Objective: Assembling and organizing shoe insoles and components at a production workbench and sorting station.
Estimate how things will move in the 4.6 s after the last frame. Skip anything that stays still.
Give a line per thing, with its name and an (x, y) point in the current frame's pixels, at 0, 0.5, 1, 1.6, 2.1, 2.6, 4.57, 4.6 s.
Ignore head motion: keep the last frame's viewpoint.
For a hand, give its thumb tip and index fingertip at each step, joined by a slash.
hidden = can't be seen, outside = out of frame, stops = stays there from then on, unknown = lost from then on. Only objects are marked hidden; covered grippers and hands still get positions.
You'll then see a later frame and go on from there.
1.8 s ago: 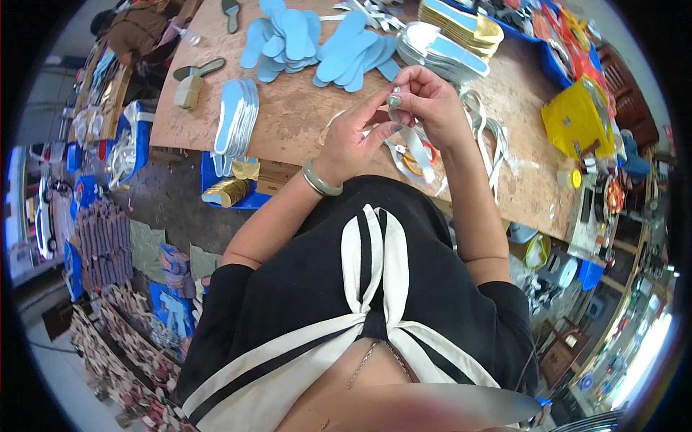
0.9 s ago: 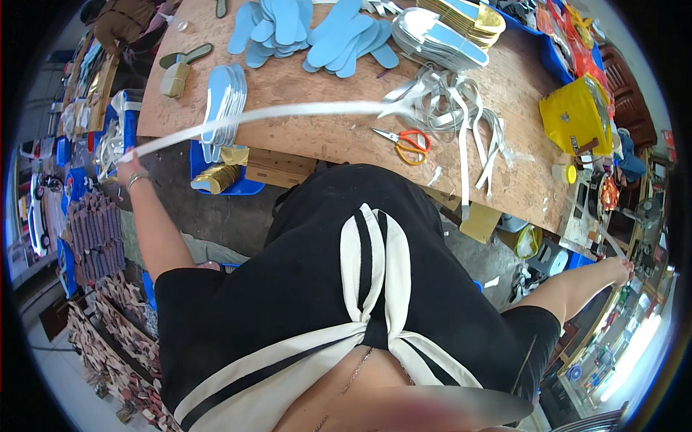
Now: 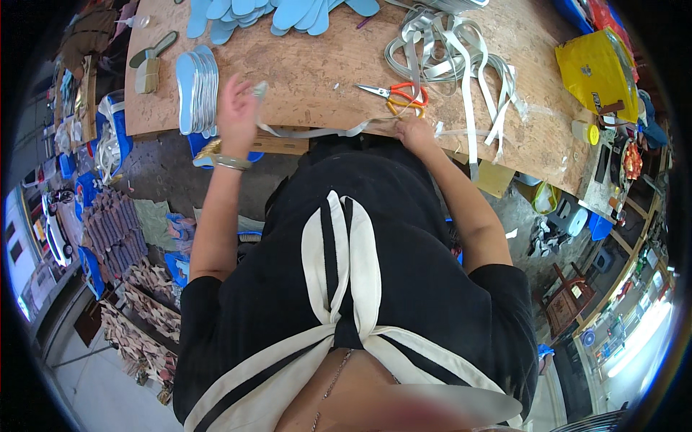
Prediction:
silver binding strip: (324, 133) (331, 119) (324, 112) (378, 73) (429, 113) (282, 146) (391, 49) (404, 58)
clear backing film strip: (460, 132) (451, 162) (586, 228) (477, 240) hidden hidden hidden hidden
left hand: (259, 99)/(244, 80) (412, 147)/(417, 120) (357, 70)/(358, 71) (373, 74)/(382, 68) (412, 131)/(420, 121) (239, 132)/(251, 110) (242, 16)/(237, 26) (243, 15)/(242, 24)
right hand: (396, 134)/(401, 125) (451, 165)/(453, 160) (609, 323)/(611, 319) (427, 222)/(428, 221) (436, 115)/(418, 104) (327, 166)/(331, 169) (549, 64)/(540, 40) (538, 67)/(528, 44)

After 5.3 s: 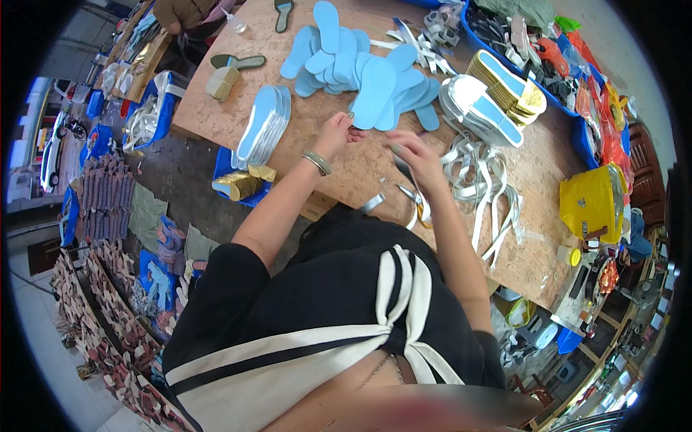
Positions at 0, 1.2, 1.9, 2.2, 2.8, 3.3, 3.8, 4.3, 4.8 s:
silver binding strip: (409, 178) (428, 213) (469, 234) (468, 247) (475, 235) (477, 239) (464, 267) (445, 255) (439, 260)
light blue insole: (375, 92) (384, 166) (432, 218) (431, 231) (441, 238) (442, 238) (430, 235) (414, 272) (415, 251)
small stack of light blue insoles: (378, 106) hidden (374, 195) (374, 195) (374, 195) (374, 195) hidden hidden hidden
left hand: (352, 114)/(358, 121) (381, 150)/(394, 134) (434, 220)/(442, 193) (432, 231)/(443, 206) (443, 238)/(451, 211) (445, 239)/(452, 212) (443, 246)/(461, 191) (414, 275)/(453, 227) (426, 259)/(455, 228)
right hand: (400, 147)/(391, 144) (455, 174)/(447, 158) (482, 219)/(478, 212) (479, 233)/(477, 227) (489, 230)/(484, 220) (489, 231)/(483, 222) (461, 226)/(451, 214) (453, 256)/(443, 251) (433, 275)/(435, 266)

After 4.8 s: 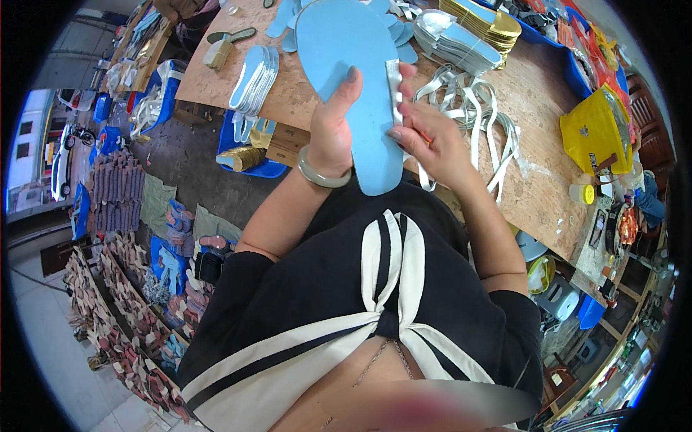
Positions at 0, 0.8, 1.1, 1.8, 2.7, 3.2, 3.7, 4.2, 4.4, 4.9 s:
silver binding strip: (398, 117) (400, 103) (383, 78) (387, 87) (453, 36) (409, 27) (388, 45) (394, 52) (394, 56) (391, 62)
light blue insole: (359, 92) (346, 49) (307, 42) (327, 43) (362, 82) (379, 65) (374, 65) (378, 76) (377, 83) (381, 86)
left hand: (355, 70)/(393, 60) (374, 77)/(382, 58) (342, 52)/(348, 21) (373, 60)/(371, 49) (408, 71)/(405, 65) (378, 28)/(389, 24) (377, 25)/(379, 17) (381, 21)/(385, 13) (380, 27)/(388, 15) (370, 47)/(394, 44)
right hand: (394, 131)/(399, 129) (393, 44)/(376, 41) (403, 87)/(396, 76) (389, 102)/(388, 98) (457, 17)/(455, 2) (418, 29)/(412, 25) (386, 62)/(385, 57) (393, 70)/(391, 68) stops

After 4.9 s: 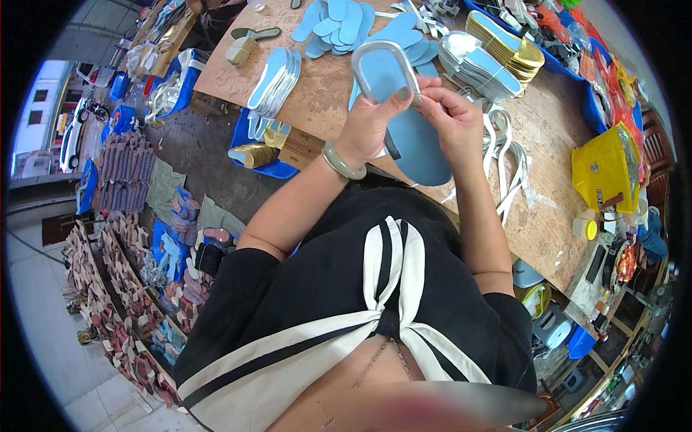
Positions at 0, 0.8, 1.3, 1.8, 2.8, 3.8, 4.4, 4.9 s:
silver binding strip: (415, 92) (404, 103) (416, 116) (429, 160) (426, 105) (405, 112) stops
light blue insole: (402, 113) (384, 109) (375, 103) (382, 81) outside (332, 112) (358, 143) (340, 111)
orange-handled scissors: (439, 156) (439, 156) (439, 156) (439, 156) (439, 156) (414, 183) (393, 163) (442, 179)
left hand: (397, 76)/(421, 73) (402, 103)/(406, 89) (385, 92)/(393, 82) (404, 88)/(409, 77) (280, 18)/outside (347, 128)/(349, 115) (359, 144)/(362, 126) (347, 124)/(356, 102)
right hand: (418, 100)/(414, 94) (409, 116)/(406, 108) (429, 118)/(423, 111) (411, 106)/(410, 108) (459, 27)/(465, 3) (419, 206)/(416, 176) (377, 167)/(385, 152) (438, 181)/(447, 173)

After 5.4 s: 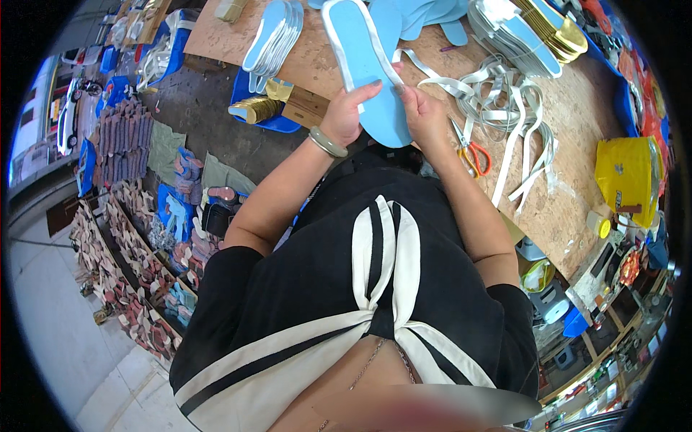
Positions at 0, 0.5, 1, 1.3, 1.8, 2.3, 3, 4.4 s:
silver binding strip: (427, 70) (427, 70) (421, 73) (425, 94) (423, 95) (423, 90) (401, 56) (368, 132)
light blue insole: (370, 73) (383, 111) (267, 21) (277, 25) (263, 34) stops
left hand: (380, 82)/(395, 66) (348, 113)/(368, 53) (278, 43)/(253, 28) (279, 44)/(258, 30) (369, 81)/(365, 77) (393, 99)/(397, 106) (370, 71)/(383, 70) (330, 83)/(329, 67)
right hand: (399, 92)/(398, 95) (399, 96)/(401, 105) (441, 81)/(430, 87) (430, 128)/(425, 135) (397, 125)/(396, 119) (420, 94)/(418, 94) (376, 89)/(373, 77) (390, 68)/(395, 73)

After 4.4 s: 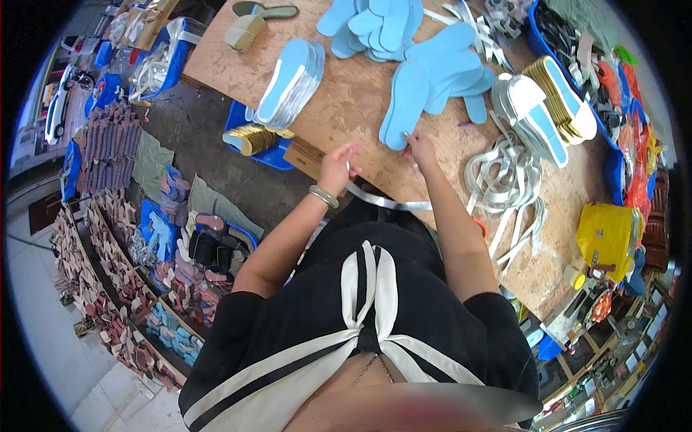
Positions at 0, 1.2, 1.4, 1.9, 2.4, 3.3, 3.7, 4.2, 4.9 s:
silver binding strip: (378, 201) (435, 215) (457, 231) (473, 291) (503, 261) (511, 255) (511, 260) (498, 268) (485, 299)
light blue insole: (405, 105) (401, 150) (441, 234) (461, 261) (450, 200) (460, 203) (454, 198) (449, 203) (450, 216)
left hand: (350, 153)/(350, 133) (409, 160)/(416, 148) (446, 249)/(458, 244) (462, 299)/(477, 288) (474, 247)/(491, 226) (487, 250)/(500, 230) (482, 243)/(491, 223) (474, 261)/(484, 231) (466, 288)/(479, 259)
right hand: (406, 134)/(408, 139) (449, 188)/(443, 177) (460, 217)/(448, 203) (498, 289)/(482, 275) (520, 244)/(524, 229) (528, 240)/(523, 230) (526, 247)/(528, 232) (511, 256)/(509, 244) (493, 282)/(496, 274)

